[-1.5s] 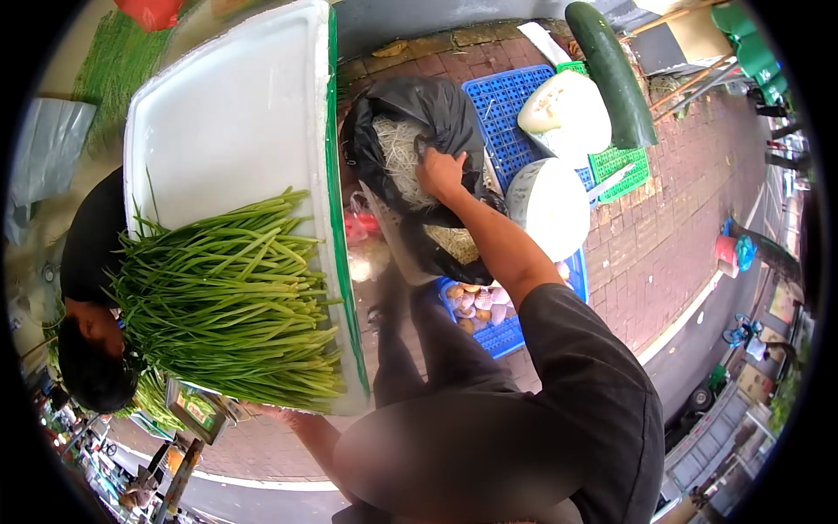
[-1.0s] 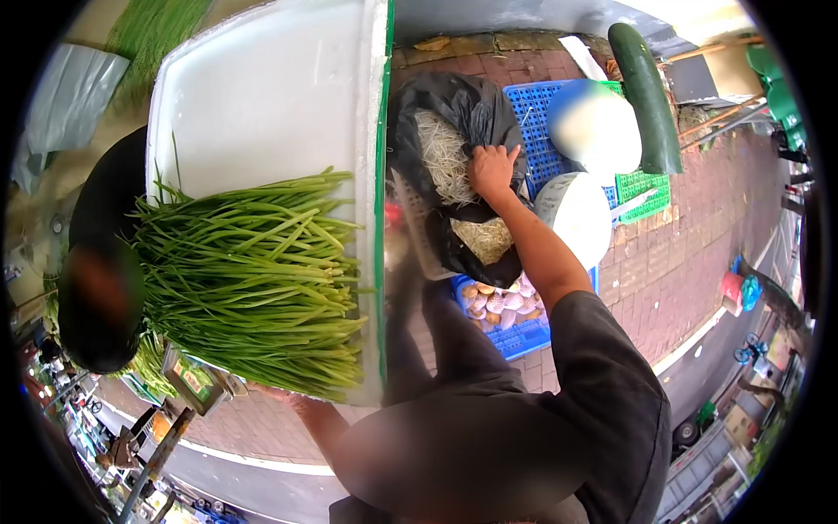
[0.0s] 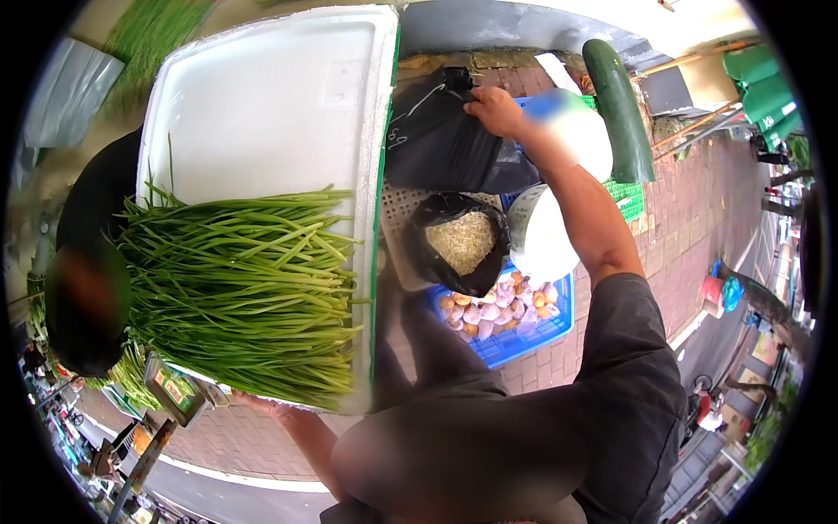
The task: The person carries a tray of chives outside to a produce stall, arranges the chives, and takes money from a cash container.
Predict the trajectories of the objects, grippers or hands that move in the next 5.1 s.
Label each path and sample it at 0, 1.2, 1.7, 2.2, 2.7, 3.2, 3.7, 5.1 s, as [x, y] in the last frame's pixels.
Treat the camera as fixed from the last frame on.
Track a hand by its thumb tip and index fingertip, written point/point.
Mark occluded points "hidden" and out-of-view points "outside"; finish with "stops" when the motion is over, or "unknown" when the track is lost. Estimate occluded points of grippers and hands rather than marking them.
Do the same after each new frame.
white foam tray: [262, 203] [256, 204] [255, 199] [263, 209] [301, 182] [306, 187] [303, 185] [334, 223]
bunch of green chives: [238, 295] [231, 288] [226, 287] [227, 293] [259, 258] [261, 260] [259, 259] [293, 274]
large black plastic bag of bean sprouts: [448, 134] [498, 135] stops
small black plastic bag of sprouts: [460, 242] [460, 242] [449, 245] [434, 253] [477, 336] [508, 374] [487, 349] [446, 331]
left hand: [232, 382]/[236, 357] [234, 374]/[234, 359] [225, 371]/[221, 357] [228, 371]/[222, 358] [233, 346]/[241, 320] [236, 347]/[246, 320] [238, 344]/[249, 318] [270, 339]/[279, 314]
right hand: [468, 107]/[476, 106] [511, 181]/[521, 164] [463, 275]/[465, 276] [453, 269]/[452, 264] [492, 361]/[497, 360] [515, 387]/[519, 393] [503, 374]/[505, 375] [402, 321]/[404, 298]

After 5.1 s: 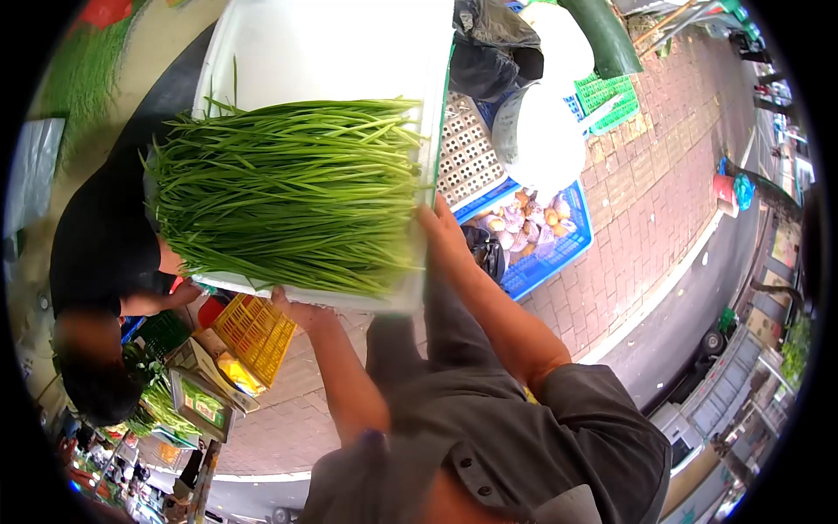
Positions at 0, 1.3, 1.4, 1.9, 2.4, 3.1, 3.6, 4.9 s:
white foam tray: [321, 131] [363, 167] [364, 165] [366, 165] [369, 159] [389, 139] [393, 124] [382, 132]
bunch of green chives: [288, 196] [379, 215] [377, 212] [379, 213] [377, 207] [394, 184] [402, 175] [397, 177]
large black plastic bag of bean sprouts: [495, 50] [495, 50] [495, 50] [445, 35] [449, 16] [450, 13] [412, 19] [392, 69]
left hand: [278, 286]/[285, 259] [365, 279]/[358, 272] [365, 278]/[357, 271] [366, 280]/[356, 277] [362, 273]/[352, 270] [376, 246]/[369, 244] [385, 237]/[375, 232] [339, 358]/[335, 353]
right hand: [419, 210]/[415, 191] [479, 137]/[494, 121] [488, 97]/[524, 69] [498, 18]/[496, 18] outside outside outside [442, 213]/[453, 189]

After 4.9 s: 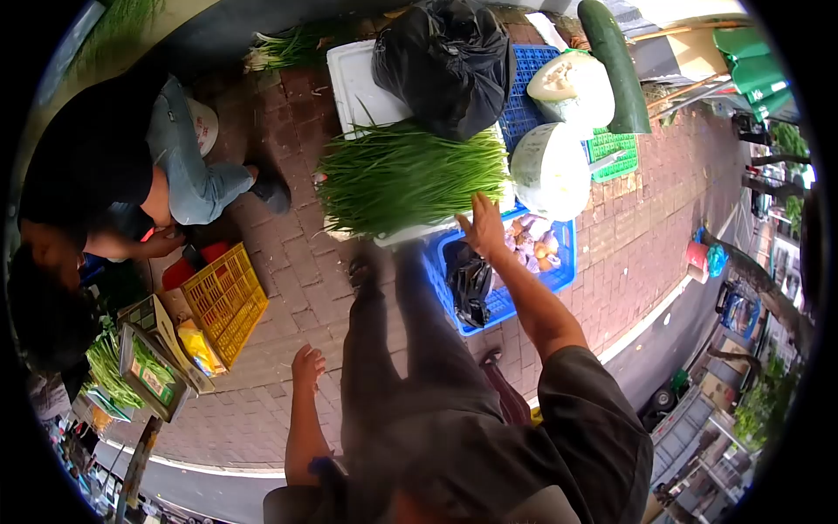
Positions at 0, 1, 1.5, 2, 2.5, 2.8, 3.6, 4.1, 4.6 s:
left hand: [315, 350]/[310, 345] [345, 355]/[340, 354] [346, 355]/[342, 354] [348, 356]/[343, 354] [351, 352]/[346, 349] [351, 347]/[347, 344] [355, 356]/[351, 354] stops
right hand: [460, 217]/[475, 196] [455, 152]/[457, 137] [447, 147]/[445, 140] [451, 146]/[448, 140] [450, 150]/[448, 143] [446, 162]/[443, 159] [404, 149]/[404, 147] [408, 150]/[408, 148] [398, 171]/[397, 164]

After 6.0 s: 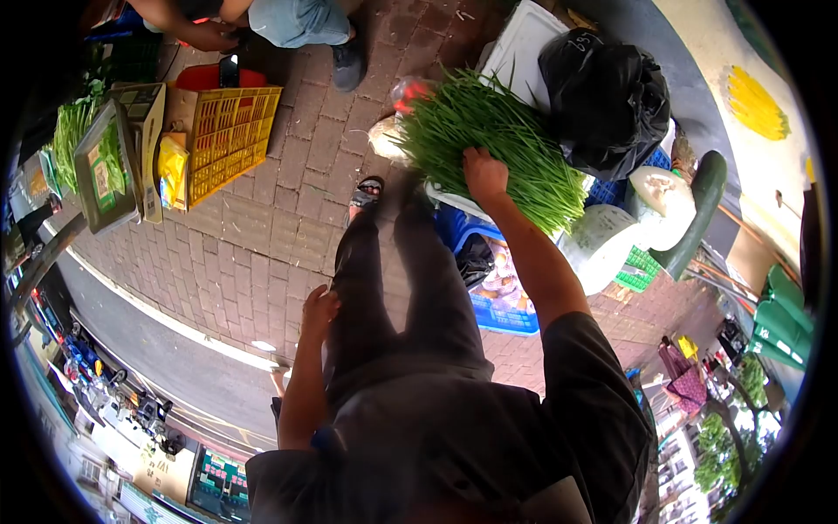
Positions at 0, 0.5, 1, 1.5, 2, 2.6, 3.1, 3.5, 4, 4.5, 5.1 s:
left hand: [332, 295]/[326, 286] [333, 294]/[328, 286] [354, 259]/[349, 250] [435, 186]/[429, 179] [449, 174]/[445, 180] [458, 166]/[455, 158] [463, 166]/[459, 161] [460, 166]/[452, 167] [434, 153]/[431, 154] [407, 137]/[409, 137] [420, 142]/[419, 148]
right hand: [468, 159]/[470, 157] [470, 162]/[471, 160] [471, 164]/[475, 162] [480, 172]/[482, 170] [474, 187]/[475, 185] [490, 179]/[489, 174] [482, 172]/[482, 167] [479, 168]/[480, 169] [477, 166]/[477, 157] [446, 134]/[448, 133] [447, 144]/[449, 142]

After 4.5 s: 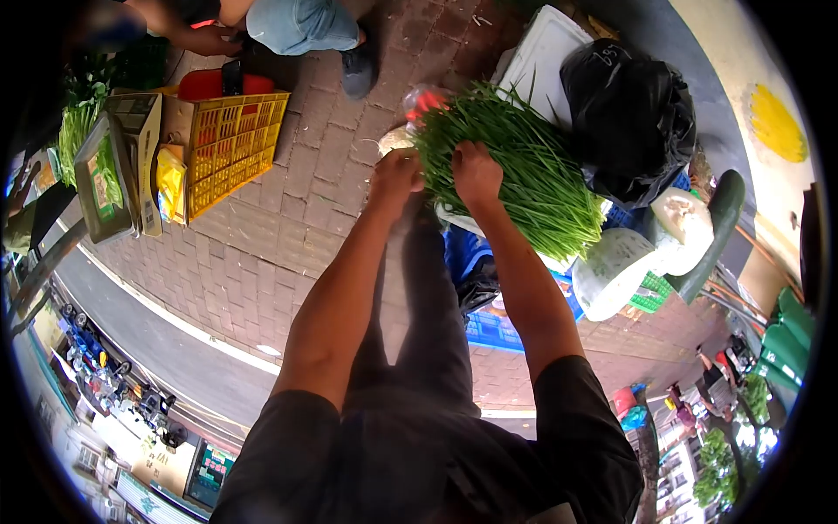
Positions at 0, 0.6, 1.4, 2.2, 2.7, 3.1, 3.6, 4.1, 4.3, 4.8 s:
left hand: [416, 157]/[419, 156] [431, 163]/[429, 169] [407, 124]/[403, 122] [414, 123]/[413, 128] [425, 142]/[421, 139] [408, 166]/[406, 171] [417, 205]/[413, 201] [415, 186]/[414, 193] [391, 202]/[372, 196] [308, 344]/[316, 347]
right hand: [459, 154]/[461, 153] [460, 166]/[462, 164] [463, 174]/[464, 163] [445, 152]/[443, 143] [443, 158]/[443, 149] [445, 155]/[446, 142] [458, 201]/[457, 195] [435, 216]/[435, 210] [428, 261]/[434, 250] [443, 310]/[444, 300]

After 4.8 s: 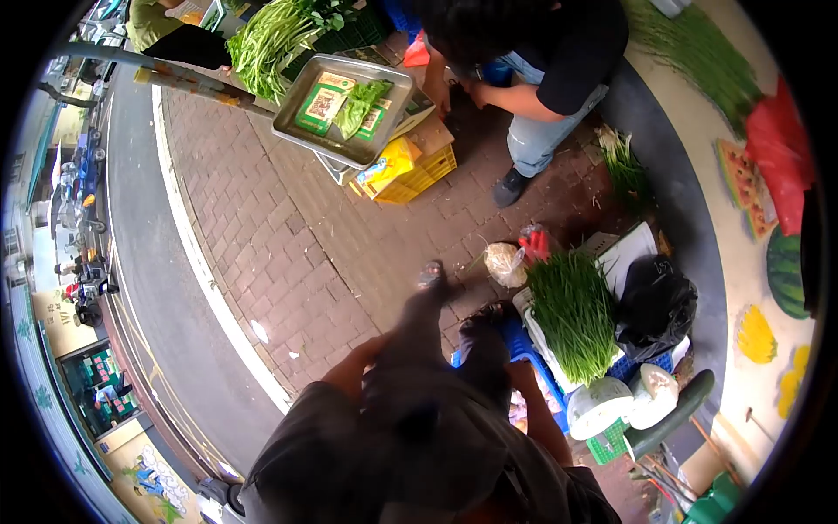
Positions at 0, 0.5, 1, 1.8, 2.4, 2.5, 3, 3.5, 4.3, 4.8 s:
green lettuce leaf: [361, 106] [361, 106] [361, 106] [417, 103] [563, 222] [549, 208] [539, 176] hidden hidden hidden
left hand: [401, 346]/[390, 353] [310, 301]/[305, 301] [326, 262]/[331, 271] [403, 113]/[402, 116] [368, 220]/[369, 221] [361, 232]/[362, 234] [371, 240]/[372, 244] [398, 267]/[397, 271] [406, 254]/[406, 261] [414, 258]/[414, 263]
right hand: [505, 372]/[507, 366] [503, 253]/[505, 254] [477, 160]/[476, 159] [445, 127]/[440, 130] [551, 218]/[565, 221] [528, 208]/[542, 210] [470, 203]/[480, 203] [454, 133]/[457, 135] [468, 120]/[471, 119] [444, 122]/[443, 121]

